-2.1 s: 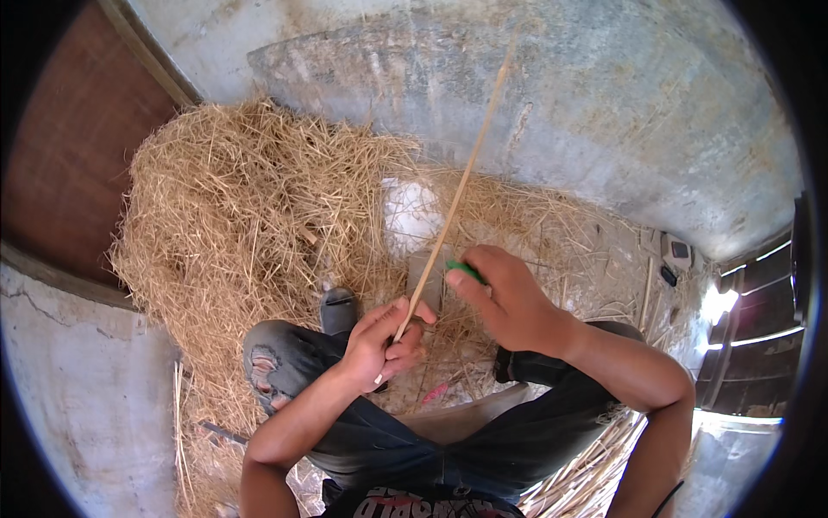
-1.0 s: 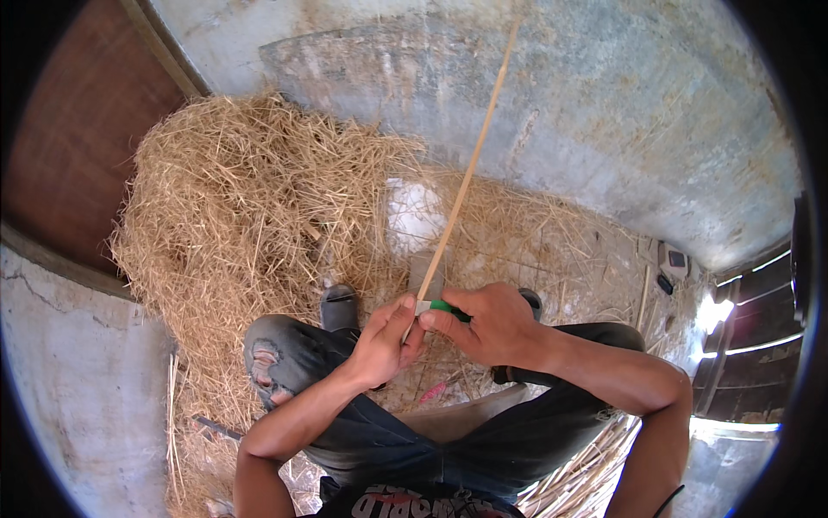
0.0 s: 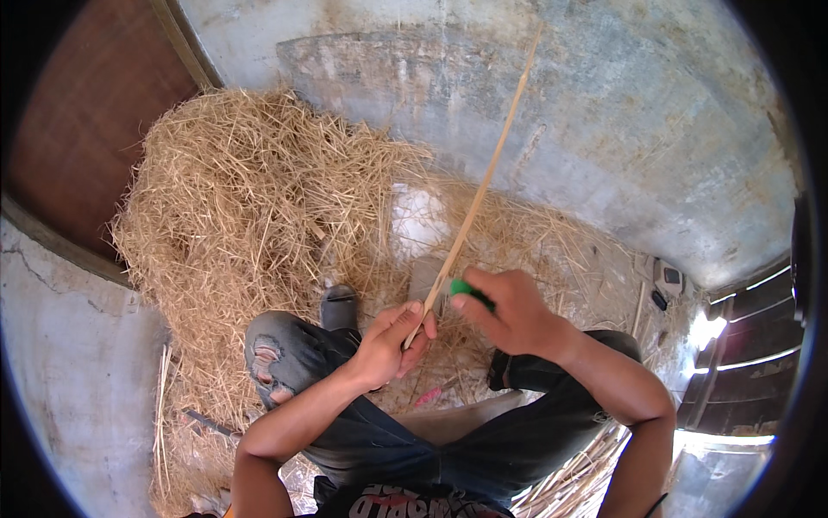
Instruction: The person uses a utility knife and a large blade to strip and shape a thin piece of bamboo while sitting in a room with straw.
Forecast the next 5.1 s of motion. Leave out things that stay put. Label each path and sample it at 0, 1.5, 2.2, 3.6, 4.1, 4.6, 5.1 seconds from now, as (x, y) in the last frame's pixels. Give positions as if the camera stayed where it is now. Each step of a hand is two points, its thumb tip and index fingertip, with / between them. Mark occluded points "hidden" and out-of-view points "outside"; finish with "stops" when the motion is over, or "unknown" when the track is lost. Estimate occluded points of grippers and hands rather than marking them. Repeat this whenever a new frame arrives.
thin bamboo strip: (481, 194) (486, 224) (519, 271) (491, 249) (476, 231) (498, 264) (476, 241)
green utility knife: (474, 294) (519, 212) hidden hidden (453, 311) (473, 281) (490, 254)
left hand: (417, 302)/(430, 334) (420, 318)/(427, 347) (432, 339)/(427, 366) (424, 319)/(438, 352) (419, 308)/(436, 339) (426, 328)/(435, 363) (412, 313)/(425, 346)
right hand: (460, 301)/(473, 296) (506, 212)/(510, 221) (613, 172)/(606, 185) (536, 187)/(539, 207) (436, 324)/(450, 327) (561, 176)/(563, 197) (475, 258)/(480, 264)

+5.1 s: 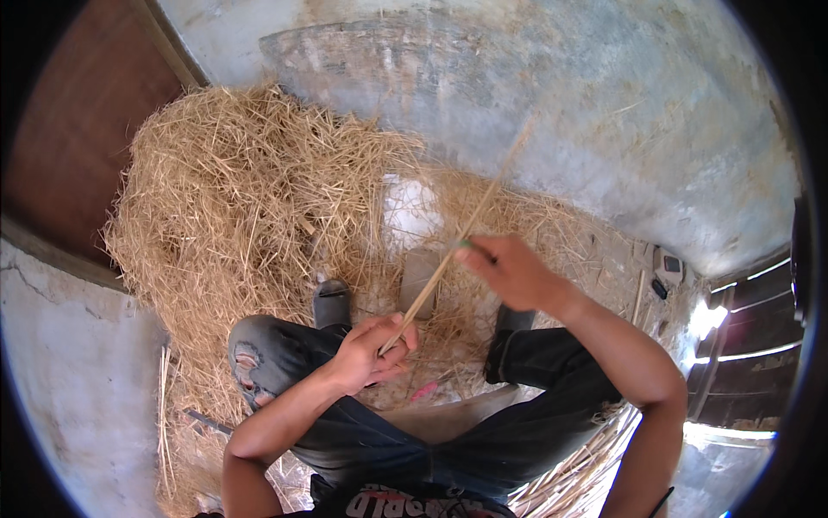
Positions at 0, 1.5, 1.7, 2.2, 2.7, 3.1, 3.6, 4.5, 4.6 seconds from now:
thin bamboo strip: (463, 237) (503, 264) (512, 260) (498, 239) (481, 239) (475, 229) (419, 184) (406, 280) (411, 277)
green utility knife: (479, 250) (588, 177) (608, 181) (587, 196) (540, 218) (500, 247) (461, 285) (516, 235) (531, 221)
left hand: (397, 314)/(411, 348) (415, 338)/(421, 366) (420, 342)/(424, 369) (407, 323)/(421, 359) (405, 318)/(418, 353) (407, 313)/(428, 344) (404, 309)/(405, 287) (373, 310)/(372, 289) (373, 311)/(373, 299)
right hand: (462, 254)/(469, 260) (571, 174)/(575, 175) (590, 164)/(589, 166) (564, 167)/(562, 180) (502, 202)/(507, 221) (452, 264)/(463, 262) (448, 300)/(440, 279) (511, 239)/(488, 219) (523, 224)/(502, 203)

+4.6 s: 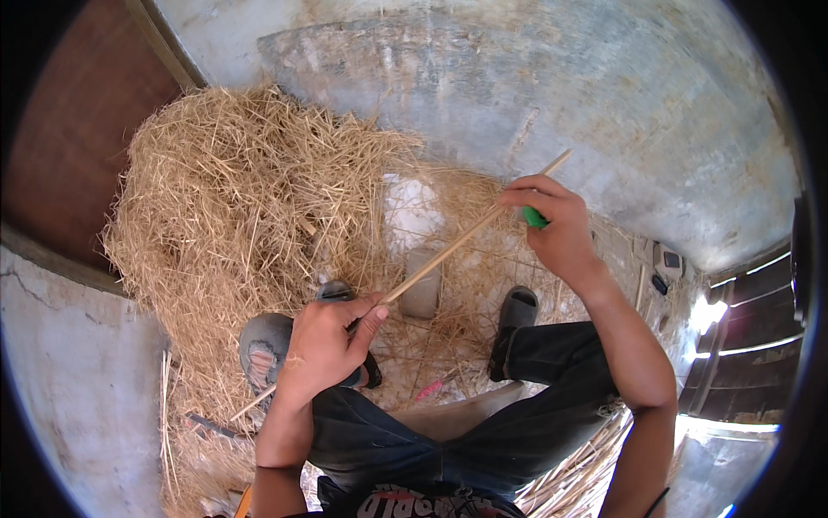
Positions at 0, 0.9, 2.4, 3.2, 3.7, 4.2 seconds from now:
thin bamboo strip: (417, 276) (457, 249) (474, 230) (420, 225) (478, 258) (441, 258)
green utility knife: (534, 218) (536, 220) (476, 255) (602, 203) (540, 231) (488, 269)
left hand: (378, 311)/(378, 299) (404, 312)/(411, 278) (407, 304)/(411, 270) (355, 324)/(361, 293) (417, 357)/(431, 316) (411, 327)/(421, 290)
right hand: (526, 220)/(505, 200) (507, 189)/(508, 209) (457, 264)/(477, 257) (598, 167)/(593, 190) (499, 212)/(495, 212) (459, 279)/(465, 273)

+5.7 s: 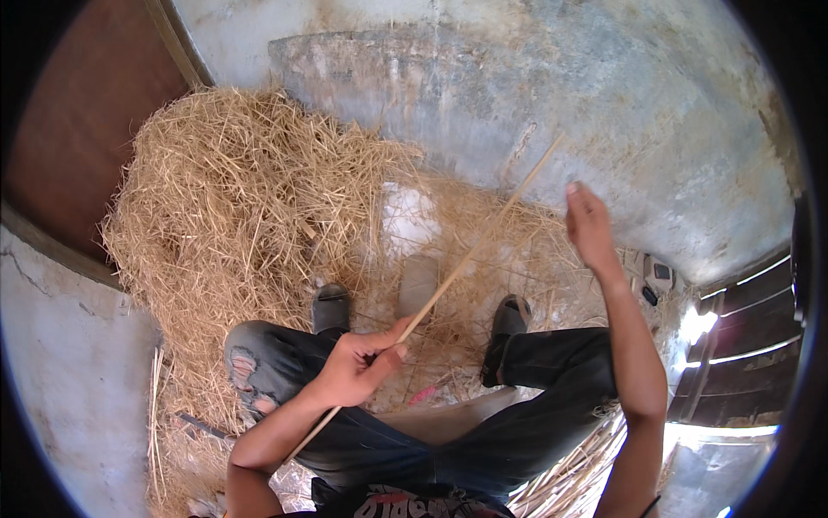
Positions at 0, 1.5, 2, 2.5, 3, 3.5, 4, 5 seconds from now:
thin bamboo strip: (433, 299) (432, 315) (461, 304) (441, 317) (423, 313) (432, 345) (405, 324) (393, 321)
green utility knife: hidden (634, 226) (582, 208) (512, 253) (468, 281) (468, 274) (469, 267) (504, 204)
left hand: (402, 351)/(413, 320) (394, 371)/(407, 340) (414, 364)/(429, 331) (424, 349)/(441, 311) (415, 332)/(427, 297) (418, 369)/(436, 332) (399, 331)/(418, 308) (388, 327)/(408, 307)
right hand: (569, 186)/(564, 208) (646, 185)/(637, 201) (568, 175)/(557, 181) (475, 269)/(477, 259) (454, 299)/(470, 294) (593, 163)/(585, 186) (460, 278)/(472, 275) (502, 208)/(492, 219)

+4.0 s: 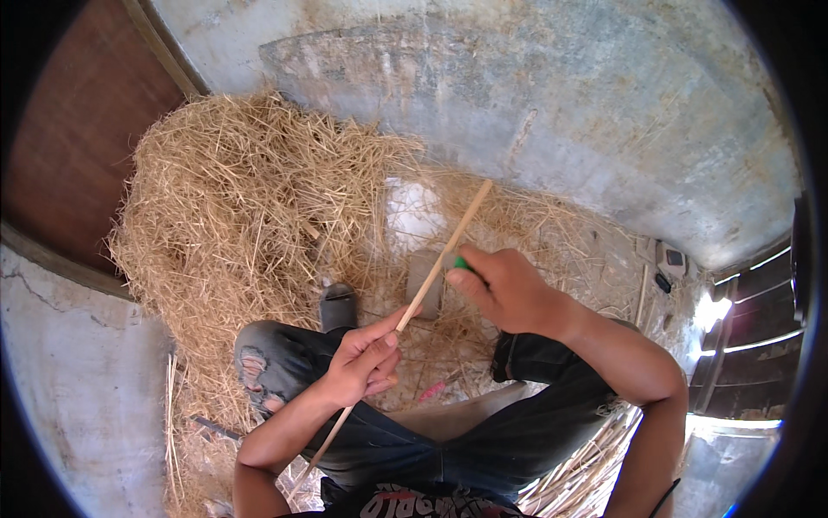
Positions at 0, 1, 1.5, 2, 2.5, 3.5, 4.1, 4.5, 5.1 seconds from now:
green utility knife: (463, 265) (499, 198) (463, 243) (468, 237) (491, 220) (461, 251) (517, 198) (444, 291) (495, 209)
left hand: (394, 335)/(415, 309) (383, 331)/(405, 308) (393, 330)/(414, 308) (395, 327)/(417, 306) (398, 329)/(414, 297) (404, 332)/(406, 291) (393, 337)/(396, 298) (402, 334)/(404, 293) (400, 345)/(404, 304)
right hand: (454, 278)/(468, 274) (497, 201)/(488, 214) (470, 220)/(471, 232) (467, 225)/(466, 238) (474, 216)/(476, 240) (450, 255)/(469, 251) (503, 204)/(501, 205) (430, 304)/(449, 296) (478, 214)/(494, 224)

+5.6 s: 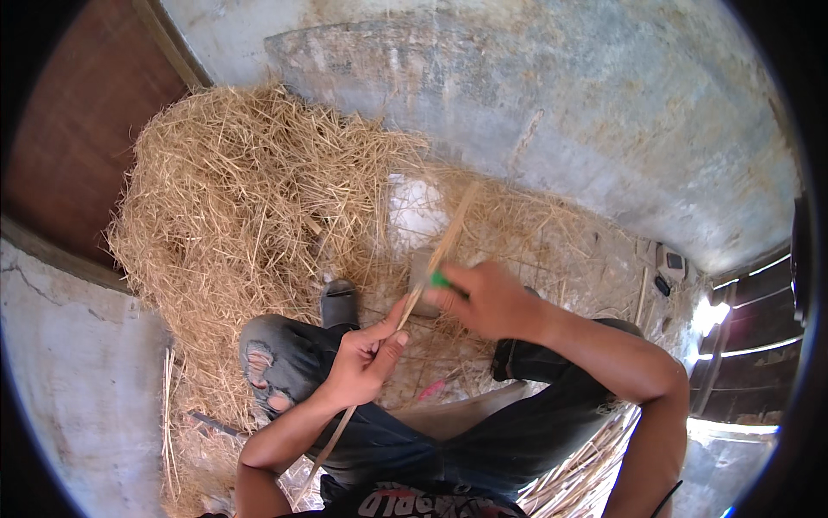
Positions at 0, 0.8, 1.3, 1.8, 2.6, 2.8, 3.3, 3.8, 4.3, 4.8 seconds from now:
thin bamboo strip: (400, 326) (418, 325) (424, 313) (371, 370) (362, 383) (400, 374) (480, 375) (476, 379) (458, 400) (312, 330)
green utility knife: (444, 281) (516, 230) (521, 175) (398, 401) (388, 501) (471, 416) (539, 337) (546, 388) (557, 397) (555, 377)
left hand: (405, 343)/(408, 303) (412, 340)/(425, 302) (419, 329)/(438, 312) (379, 370)/(391, 353) (364, 398)/(377, 369) (396, 402)/(412, 374) (427, 442)/(442, 426) (425, 459)/(446, 445) (417, 447)/(444, 430) (307, 402)/(299, 384)
right hand: (446, 276)/(457, 274) (488, 207)/(483, 227) (487, 180)/(499, 195) (417, 400)/(424, 387) (411, 497)/(404, 490) (441, 434)/(439, 413) (522, 321)/(509, 329) (539, 380)/(539, 383) (551, 394)/(557, 385) (542, 374)/(547, 373)

